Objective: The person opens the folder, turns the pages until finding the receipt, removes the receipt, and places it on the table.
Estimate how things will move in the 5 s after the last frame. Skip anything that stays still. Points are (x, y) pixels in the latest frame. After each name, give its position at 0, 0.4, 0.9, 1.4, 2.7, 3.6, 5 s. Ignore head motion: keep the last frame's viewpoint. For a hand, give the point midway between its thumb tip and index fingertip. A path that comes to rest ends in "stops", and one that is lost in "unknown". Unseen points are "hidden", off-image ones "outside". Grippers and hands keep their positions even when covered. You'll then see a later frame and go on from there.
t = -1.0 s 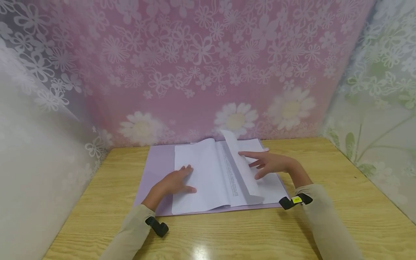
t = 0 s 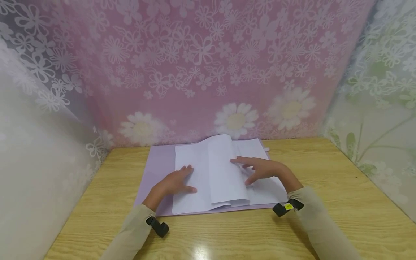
white printed page: (224, 170) (217, 171) (213, 172) (211, 173) (203, 175) stops
right hand: (242, 172) (238, 175) (235, 177) (232, 177) (223, 179) (233, 162) (265, 154)

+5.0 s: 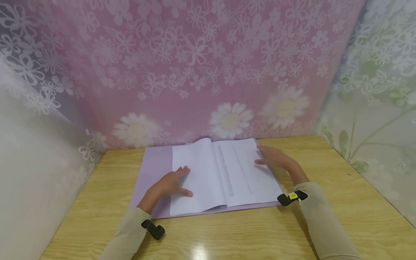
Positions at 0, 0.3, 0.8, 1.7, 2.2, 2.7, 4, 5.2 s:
white printed page: (244, 172) (244, 172) (244, 172) (243, 171) (244, 169) (243, 169) (230, 168) (214, 173)

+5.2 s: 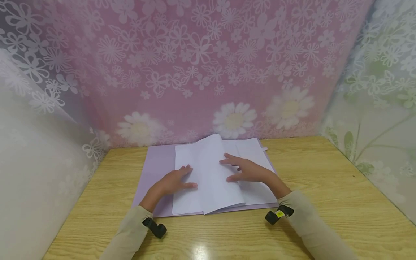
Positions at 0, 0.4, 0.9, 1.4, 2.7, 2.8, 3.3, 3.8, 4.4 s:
white printed page: (216, 173) (213, 175) (209, 173) (204, 176) (200, 176) stops
right hand: (228, 171) (224, 171) (223, 174) (222, 177) (218, 188) (219, 186) (237, 160) (259, 153) (263, 157)

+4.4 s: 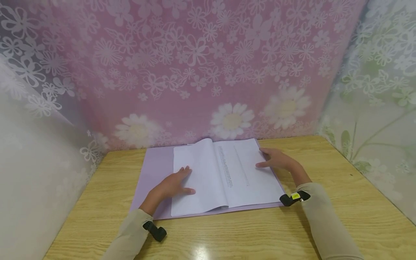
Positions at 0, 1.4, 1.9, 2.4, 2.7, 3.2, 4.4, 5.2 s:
white printed page: (245, 173) (246, 170) (246, 170) (244, 170) (242, 172) (235, 168) (220, 171) (207, 174)
right hand: (261, 157) (261, 148) (263, 144) (261, 156) (255, 160) (245, 166) (237, 173) (231, 177)

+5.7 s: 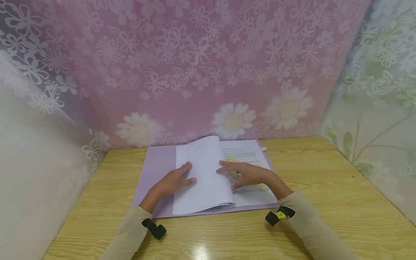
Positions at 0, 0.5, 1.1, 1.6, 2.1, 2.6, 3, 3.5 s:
right hand: (228, 180) (223, 182) (220, 185) (219, 185) (227, 169) (252, 164) (263, 173) unknown

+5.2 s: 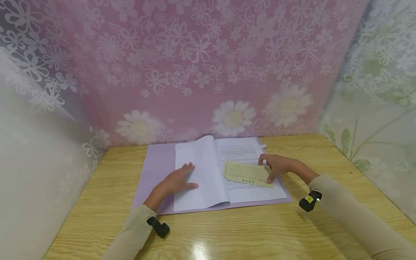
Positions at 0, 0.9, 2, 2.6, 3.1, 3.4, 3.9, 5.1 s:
pale yellow receipt: (248, 174) (248, 173) (251, 161) (278, 141) (292, 144) (296, 150) (296, 152) (294, 157)
right hand: (266, 174) (270, 174) (274, 152) (300, 133) (316, 135) (317, 140) (317, 141) (312, 150)

